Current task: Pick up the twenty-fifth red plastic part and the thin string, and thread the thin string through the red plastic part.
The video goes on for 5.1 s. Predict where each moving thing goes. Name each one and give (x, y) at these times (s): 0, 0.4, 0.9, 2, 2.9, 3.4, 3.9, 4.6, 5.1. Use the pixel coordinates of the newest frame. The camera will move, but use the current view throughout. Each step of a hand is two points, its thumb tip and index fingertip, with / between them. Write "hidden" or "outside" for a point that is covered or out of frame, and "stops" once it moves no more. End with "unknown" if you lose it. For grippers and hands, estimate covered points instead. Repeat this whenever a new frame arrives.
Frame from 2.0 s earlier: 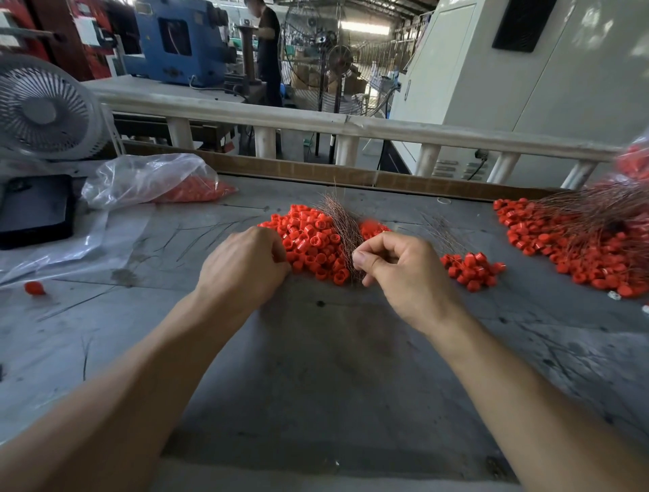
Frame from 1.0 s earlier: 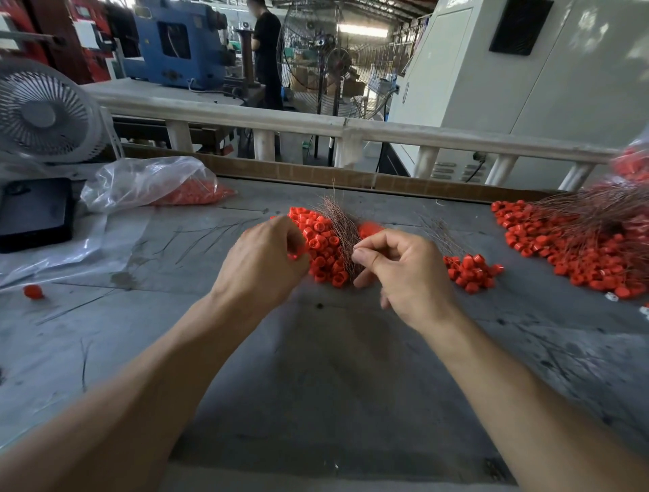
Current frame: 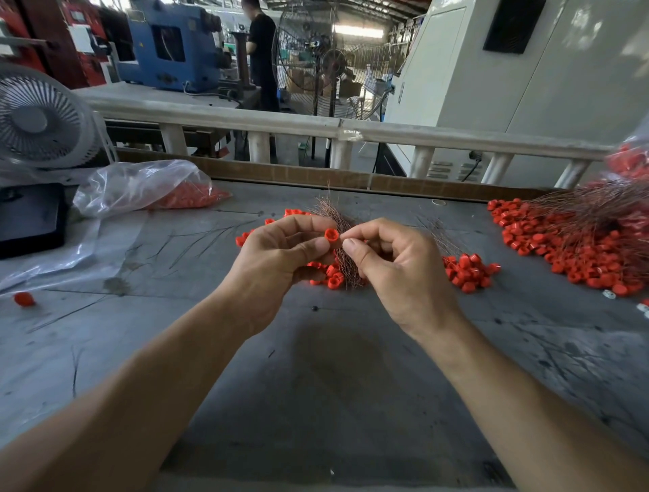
thin copper-colored string: (341, 238) (344, 237) (339, 238) (346, 236) (347, 233) (351, 236) (350, 237) (349, 241) (376, 241)
right hand: (346, 241)/(341, 244) (347, 241)/(344, 245) (342, 244)/(341, 251) (349, 241)/(344, 245) (360, 235)/(348, 239) (354, 238)/(354, 247) (352, 240)/(353, 249) (353, 251)/(338, 245) (416, 245)/(409, 252)

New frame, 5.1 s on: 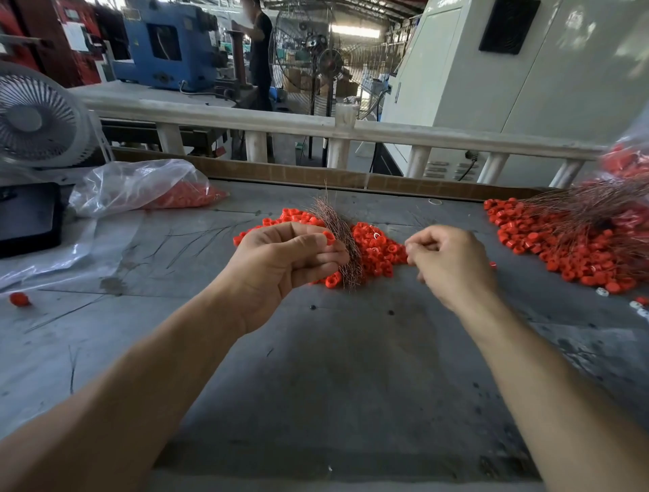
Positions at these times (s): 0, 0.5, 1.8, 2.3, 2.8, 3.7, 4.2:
thin copper-colored string: (373, 240) (354, 242) hidden hidden hidden hidden (326, 230)
left hand: (324, 242)/(327, 239) (326, 243)/(326, 241) (331, 242)/(333, 239) (333, 248)/(335, 241) (332, 241)/(334, 243) (330, 240)/(336, 242) (321, 227)/(330, 235)
right hand: (413, 244)/(406, 251) (368, 270)/(379, 270) (349, 240)/(346, 234) (345, 246)/(343, 239) (335, 245)/(338, 234) (340, 237)/(342, 232) (332, 243)/(335, 229)

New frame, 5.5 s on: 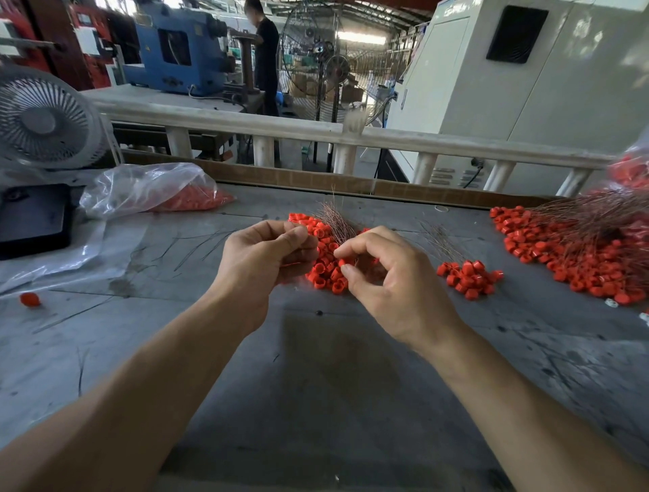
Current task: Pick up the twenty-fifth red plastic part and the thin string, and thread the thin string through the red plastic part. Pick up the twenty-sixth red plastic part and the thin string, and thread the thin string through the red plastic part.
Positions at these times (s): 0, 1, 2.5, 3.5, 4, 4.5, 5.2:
red plastic cap: (343, 263) hidden (457, 274) stops
thin copper-colored string: (320, 243) (441, 248) hidden hidden hidden hidden hidden
left hand: (304, 232)/(306, 236) (306, 248)/(313, 253) (319, 261)/(323, 267) (341, 266)/(341, 266) (346, 281)/(366, 276) (360, 283)/(371, 277) (343, 226)/(348, 221)
right hand: (345, 267)/(338, 258) (460, 259)/(455, 253) (351, 268)/(353, 262) (343, 249)/(339, 246) (342, 270)/(335, 267) (352, 265)/(339, 267) (343, 261)/(339, 252)

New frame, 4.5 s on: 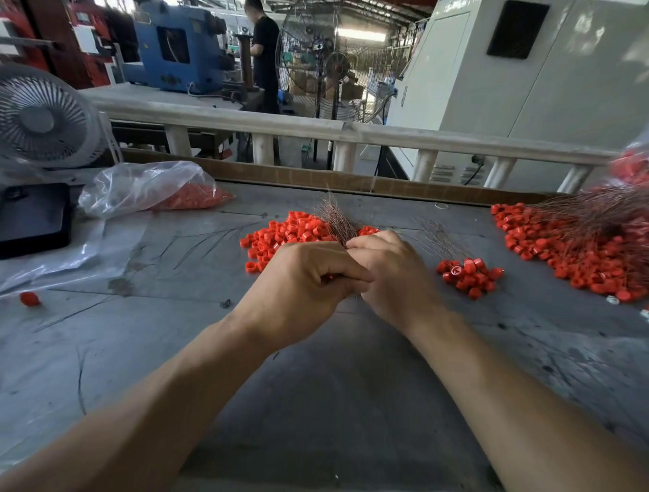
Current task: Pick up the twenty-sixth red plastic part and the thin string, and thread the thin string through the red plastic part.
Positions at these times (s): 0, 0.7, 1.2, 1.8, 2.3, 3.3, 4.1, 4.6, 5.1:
red plastic cap: hidden hidden (282, 275) (282, 275) (281, 275) (281, 276) (308, 256) (330, 240) (330, 236)
thin copper-colored string: hidden (352, 223) (275, 209) (327, 227) (341, 256) (350, 258) (345, 249) (343, 242) (346, 238)
left hand: (359, 281)/(370, 275) (341, 223)/(346, 218) (252, 202)/(257, 203) (287, 221)/(294, 221) (327, 254)/(330, 254) (288, 263)/(283, 266) (314, 256)/(320, 242) (321, 251)/(331, 232) (323, 248)/(330, 227)
right hand: (351, 262)/(339, 265) (343, 258)/(339, 250) (371, 230)/(367, 231) (413, 207)/(384, 236) (342, 263)/(345, 267) (354, 258)/(357, 269) (350, 252)/(349, 259) (351, 243)/(347, 249) (353, 241)/(350, 248)

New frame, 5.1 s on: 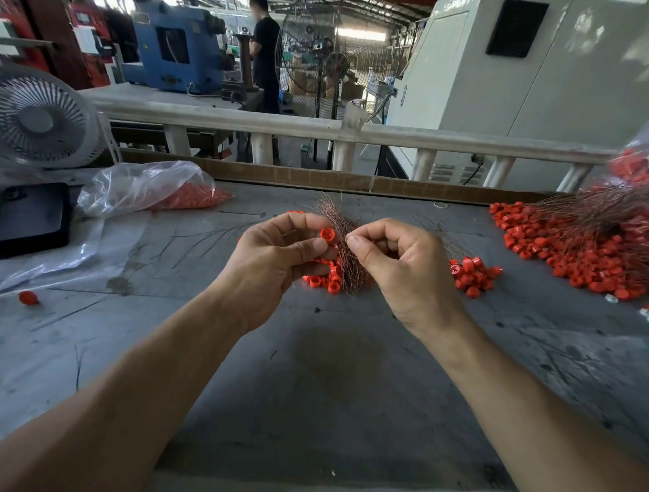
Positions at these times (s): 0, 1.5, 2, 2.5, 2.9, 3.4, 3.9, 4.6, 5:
red plastic cap: (328, 234) (334, 239) (331, 232) (332, 241) (336, 248) (334, 247) (336, 246) stops
thin copper-colored string: (344, 236) (345, 238) (348, 241) (387, 235) (366, 245) hidden hidden hidden hidden
small red plastic insert: hidden hidden hidden hidden hidden (390, 263) (379, 229) (361, 228) (347, 240)
left hand: (321, 247)/(327, 226) (323, 246)/(335, 238) (323, 237)/(334, 232) (324, 244)/(332, 239) (328, 251)/(336, 245) (327, 250)/(335, 245) (330, 250)/(336, 246) stops
right hand: (351, 240)/(348, 246) (359, 238)/(345, 249) (352, 248)/(338, 244) (421, 240)/(415, 243) (382, 269)/(388, 263) (395, 262)/(395, 268) (382, 232)/(375, 224) (368, 233)/(362, 228) (353, 244)/(347, 237)

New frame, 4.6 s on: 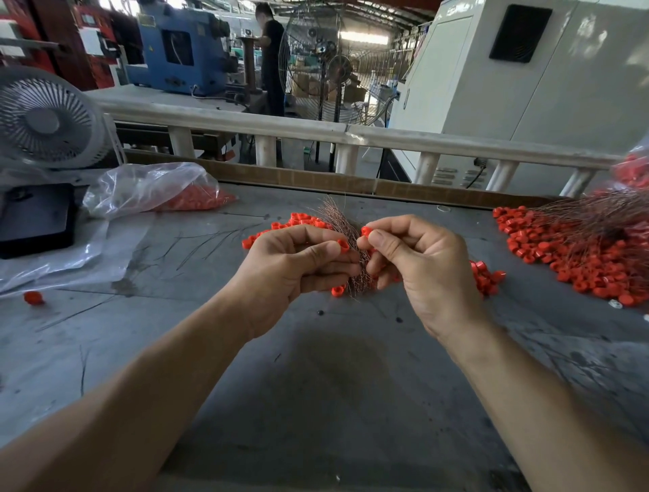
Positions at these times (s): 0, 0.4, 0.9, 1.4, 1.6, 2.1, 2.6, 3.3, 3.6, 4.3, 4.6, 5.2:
red plastic cap: (343, 244) (345, 246) (346, 247) (347, 242) (345, 245) (351, 248) (352, 244) (347, 247) (341, 259) (334, 276) (335, 275) (354, 272)
thin copper-colored string: hidden hidden hidden hidden hidden hidden (338, 228) (324, 192) (291, 196) (285, 234) (287, 233) (303, 243)
small red plastic insert: (366, 231) (352, 243) (349, 245) hidden hidden hidden hidden hidden hidden hidden hidden hidden
left hand: (335, 249)/(343, 244) (337, 250)/(345, 246) (340, 255)/(344, 246) (340, 251)/(344, 244) (340, 252)/(344, 247) (344, 252)/(351, 253) (341, 249)/(352, 251) (331, 236)/(339, 244) (324, 236)/(325, 244) (267, 216)/(271, 219) (268, 216)/(270, 217) (255, 217)/(262, 223)
right hand: (373, 237)/(368, 231) (358, 248)/(353, 241) (355, 251)/(351, 246) (358, 247)/(354, 242) (354, 252)/(349, 244) (354, 255)/(354, 247) (352, 245)/(358, 246) (343, 253)/(344, 233) (341, 263)/(333, 250) (334, 282)/(324, 270) (334, 283)/(327, 272) (355, 278)/(347, 270)

